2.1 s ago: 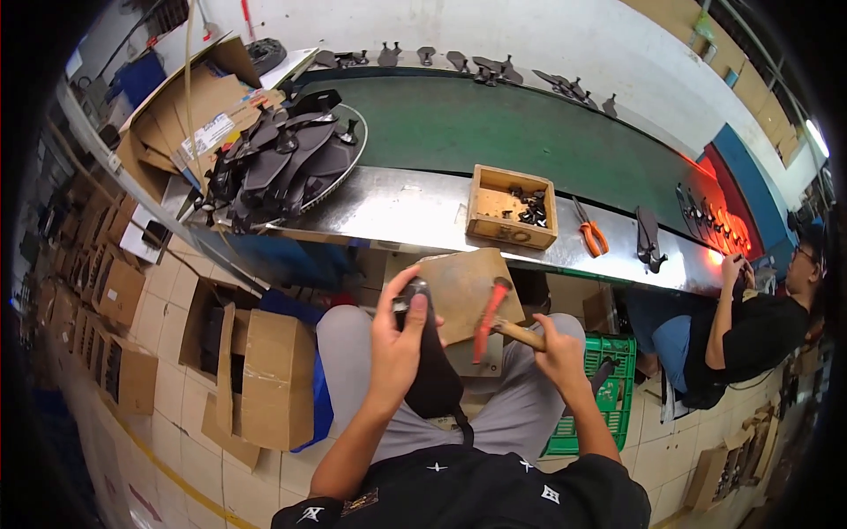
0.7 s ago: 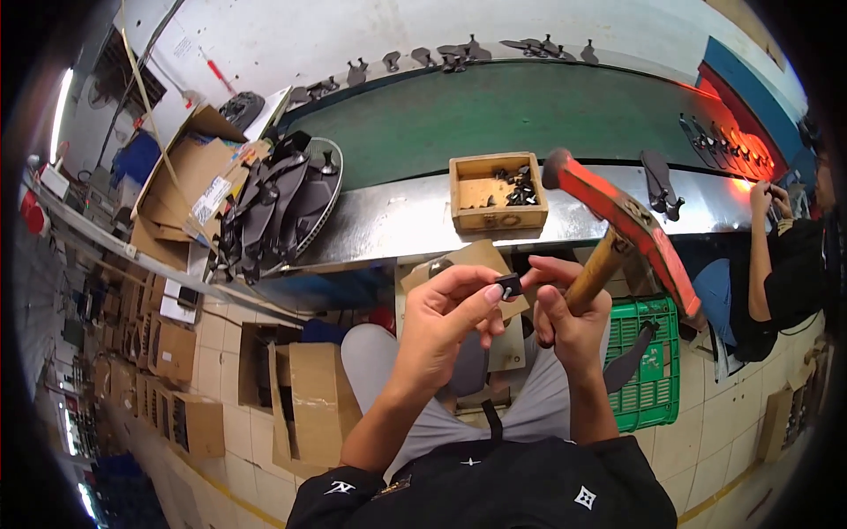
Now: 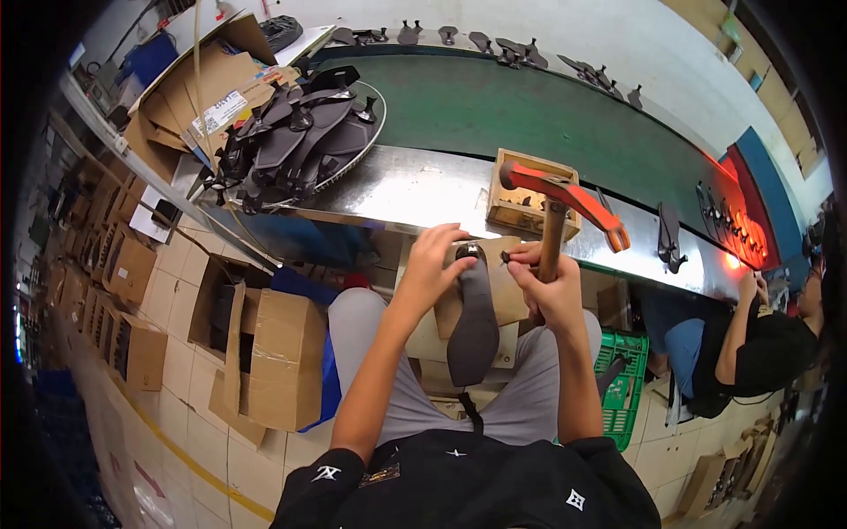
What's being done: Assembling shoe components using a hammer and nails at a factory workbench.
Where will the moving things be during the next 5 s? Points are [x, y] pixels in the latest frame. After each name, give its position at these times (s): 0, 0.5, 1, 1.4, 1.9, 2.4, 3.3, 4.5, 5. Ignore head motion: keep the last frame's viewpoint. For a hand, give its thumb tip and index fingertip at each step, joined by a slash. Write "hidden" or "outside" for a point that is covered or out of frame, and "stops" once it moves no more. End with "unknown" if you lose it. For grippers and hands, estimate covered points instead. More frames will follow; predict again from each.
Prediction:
red-headed hammer with wooden handle: [555, 225] [498, 240] [471, 256] [529, 259] [514, 283] [515, 281] [497, 292] [502, 297] [502, 297]
dark grey heeled shoe sole: [472, 317] [475, 326] [476, 328] [476, 328] [477, 331] [477, 334] [490, 413] [516, 428] [331, 117]
small black heel tip with nail: [507, 257] [478, 261] [478, 262] [477, 262] [478, 265] [478, 267] [503, 355] hidden hidden
left hand: [470, 256]/[463, 233] [475, 274]/[475, 254] [478, 279]/[477, 252] [476, 274]/[479, 256] [478, 275]/[480, 261] [479, 290]/[455, 229] [506, 379]/[486, 379] [538, 390]/[540, 414] [235, 132]/[256, 129]
right hand: [513, 268]/[514, 261] [489, 262]/[488, 248] [493, 272]/[491, 258] [524, 300]/[519, 288] [517, 321]/[523, 300] [520, 318]/[519, 303] [520, 313]/[518, 283] [568, 364]/[521, 384] [594, 318]/[570, 311]

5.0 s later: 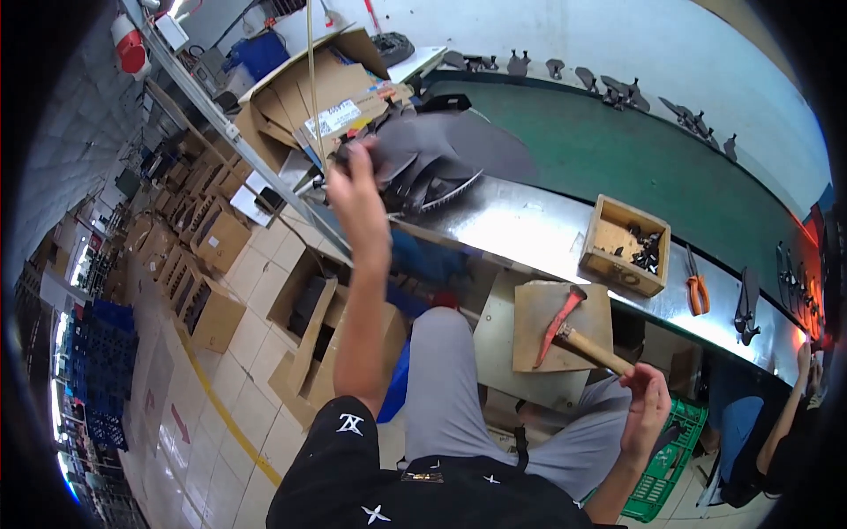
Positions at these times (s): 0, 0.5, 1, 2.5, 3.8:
dark grey heeled shoe sole: [443, 145] [388, 112] hidden hidden hidden
left hand: [351, 145]/[371, 145] [362, 133]/[353, 130] [440, 311]/[440, 297] [444, 305]/[444, 292] [490, 384]/[495, 359]
right hand: [657, 380]/[638, 369] [665, 401]/[654, 396] [634, 398]/[624, 395] [699, 386]/[691, 384] [591, 366]/[605, 318]

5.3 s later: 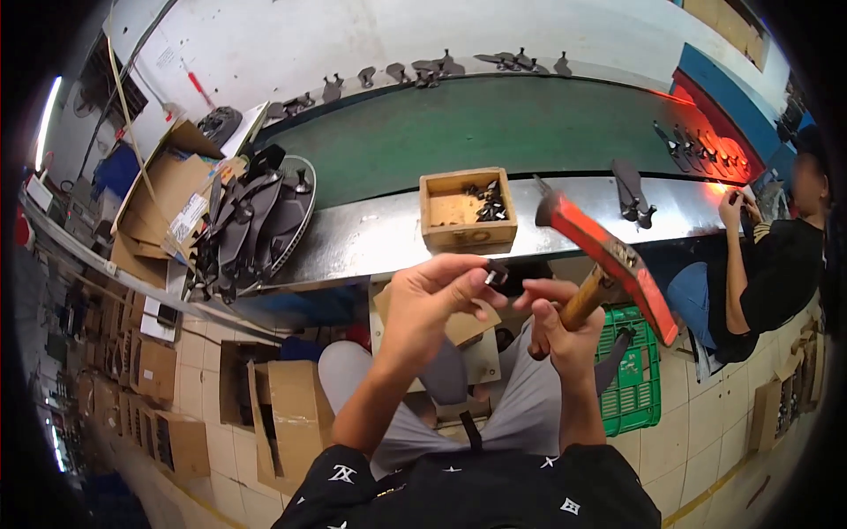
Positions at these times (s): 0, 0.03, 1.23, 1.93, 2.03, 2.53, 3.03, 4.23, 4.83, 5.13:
red-headed hammer with wooden handle: [598, 280] [596, 276] [455, 244] [437, 266] [438, 267] [465, 283] [465, 283] [457, 315] [469, 319] [469, 319]
dark grey heeled shoe sole: [445, 360] [445, 360] [443, 346] [446, 350] [446, 352] [444, 350] [445, 350] [447, 444] [462, 462] [469, 449]
small black heel tip with nail: [496, 274] [494, 279] [423, 281] hidden hidden hidden [424, 289] [443, 387] [466, 403] [472, 395]
left hand: [472, 266]/[482, 258] [471, 281]/[482, 272] [425, 292]/[418, 279] [424, 297]/[419, 280] [424, 297]/[420, 278] [425, 298]/[423, 284] [428, 302]/[417, 275] [443, 411]/[433, 416] [465, 422]/[485, 443] [470, 410]/[487, 433]
right hand: [535, 304]/[529, 285] [525, 300]/[521, 280] [429, 284]/[431, 277] [431, 290]/[424, 278] [431, 290]/[425, 277] [453, 321]/[452, 306] [454, 319]/[453, 304] [477, 328]/[459, 304] [482, 389]/[447, 410] [490, 380]/[462, 402]

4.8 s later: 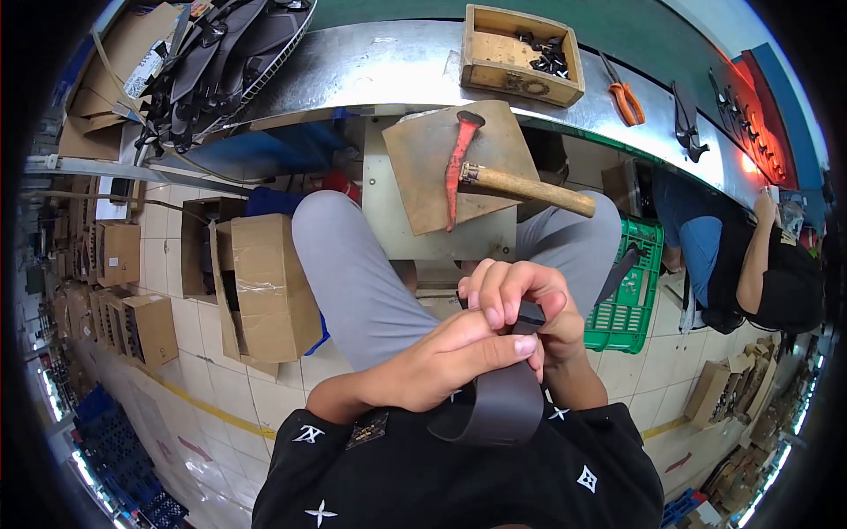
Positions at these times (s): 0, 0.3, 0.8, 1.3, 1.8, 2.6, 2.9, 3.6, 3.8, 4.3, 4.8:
red-headed hammer with wooden handle: [500, 181] [500, 181] [500, 181] [500, 181] [500, 181] [507, 198] [614, 309] [632, 249] [682, 198] [683, 184] [552, 88]
dark grey heeled shoe sole: [504, 390] [507, 372] [353, 76] hidden hidden hidden hidden hidden hidden hidden hidden
dark grey heeled shoe sole: hidden hidden hidden hidden [712, 147] [524, 295] [480, 213] [487, 214] [487, 214] [487, 214] [462, 202]
small black heel tip with nail: hidden hidden hidden hidden hidden hidden hidden hidden [584, 55] [559, 180] [490, 111]
left hand: [525, 341]/[537, 368] [529, 322]/[537, 354] [214, 72]/[256, 71] [176, 67]/[175, 65] [166, 33]/[160, 20] [436, 146]/[384, 88] [464, 118]/[439, 82] [532, 31]/[531, 30] [572, 44]/[576, 53] [527, 172]/[547, 170] [460, 122]/[447, 104]
right hand: [574, 304]/[499, 317] [571, 288]/[510, 304] [563, 224]/[542, 204] [614, 232]/[598, 222] [709, 161]/[713, 166] [545, 224]/[553, 187] [587, 303]/[587, 292] [603, 239]/[603, 221] [640, 191]/[641, 161] [565, 201]/[573, 162] [501, 127]/[497, 116]

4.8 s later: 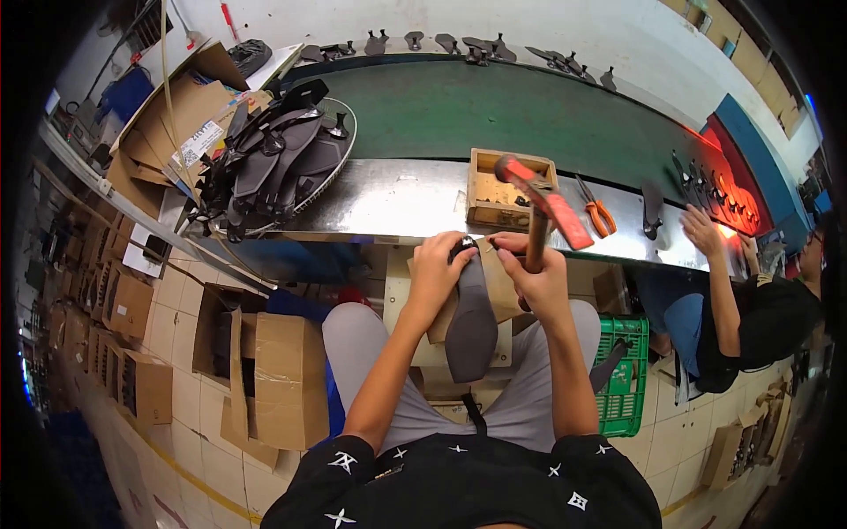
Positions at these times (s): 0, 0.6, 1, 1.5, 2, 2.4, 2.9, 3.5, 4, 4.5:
red-headed hammer with wooden handle: [539, 222] [469, 251] [509, 233] [524, 252] [553, 272] [541, 259] [500, 297] stops
dark grey heeled shoe sole: [471, 315] [478, 330] [476, 330] [475, 326] [479, 329] [490, 368] [497, 420] [478, 327] hidden hidden
small black heel tip with nail: [494, 243] [482, 252] [475, 257] [472, 255] [477, 259] [492, 312] [509, 359] hidden hidden hidden
left hand: [471, 251]/[461, 235] [475, 270]/[470, 254] [476, 267]/[475, 253] [472, 267]/[471, 252] [483, 280]/[446, 218] [488, 327]/[491, 314] [511, 380]/[515, 390] [422, 255]/[435, 263] [213, 139]/[209, 146] [280, 114]/[275, 102]
right hand: [502, 256]/[499, 246] [491, 263]/[479, 247] [510, 271]/[508, 256] [531, 299]/[530, 274] [539, 305]/[541, 281] [544, 284]/[545, 263] [531, 355]/[488, 353] [531, 319]/[513, 291] [580, 318]/[564, 312] [679, 242]/[683, 245]

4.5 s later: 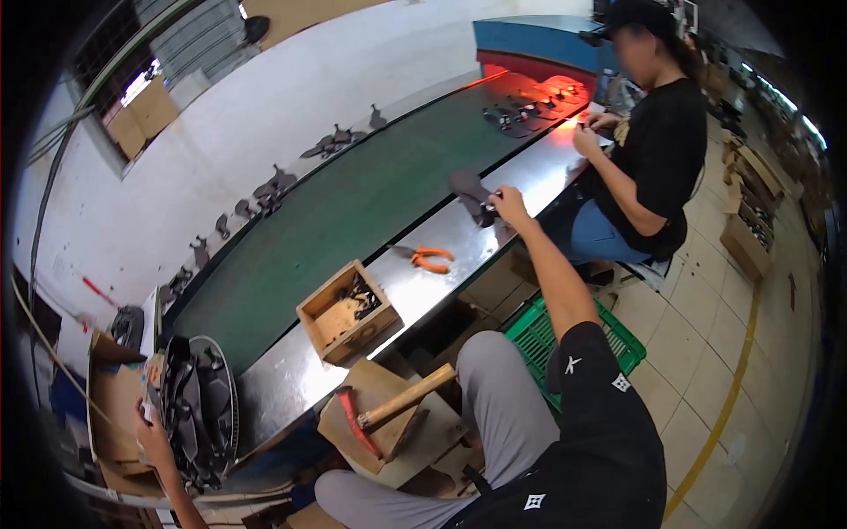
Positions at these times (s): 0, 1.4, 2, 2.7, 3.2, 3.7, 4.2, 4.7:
red-headed hammer with wooden handle: [389, 405] [529, 350] [480, 341] [389, 388] [327, 380] [328, 405] [325, 394] [338, 416]
dark grey heeled shoe sole: [474, 190] [364, 457] [364, 457] [364, 457] [388, 447] stops
small black heel tip with nail: hidden hidden [345, 342] [360, 438] [326, 408] [330, 411] stops
left hand: [150, 408]/[141, 400] [328, 326]/[322, 315] [339, 352]/[335, 334] [345, 443]/[312, 427] [337, 415]/[326, 407] [346, 420]/[331, 411] stops
right hand: [488, 194]/[495, 191] [506, 380]/[500, 380] [448, 372]/[436, 365] [372, 441]/[363, 432] [335, 408]/[328, 398] [342, 416]/[329, 406] [346, 418]/[336, 404] [360, 437]/[342, 415]

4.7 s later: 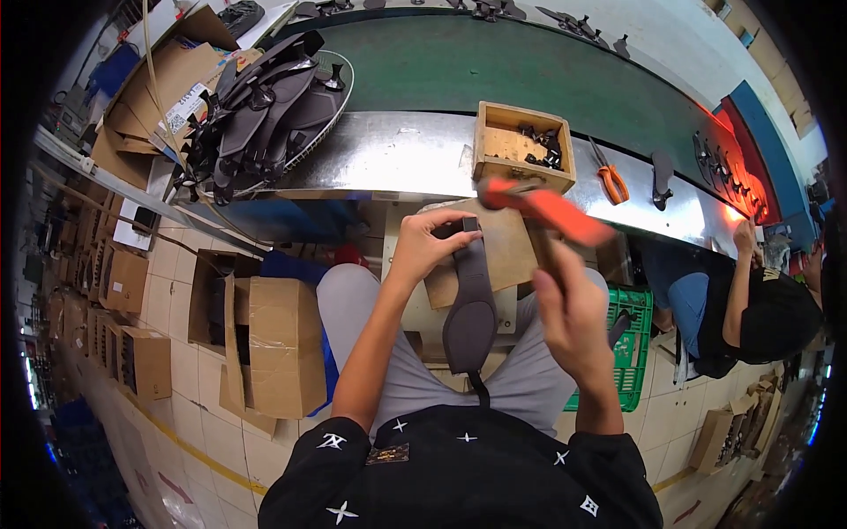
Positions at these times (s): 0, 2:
red-headed hammer with wooden handle: [545, 238] [517, 261]
dark grey heeled shoe sole: [471, 299] [514, 423]
small black heel tip with nail: [470, 225] [539, 352]
left hand: [474, 238]/[470, 212] [534, 373]/[539, 392]
right hand: [539, 274]/[543, 241] [576, 336]/[524, 359]

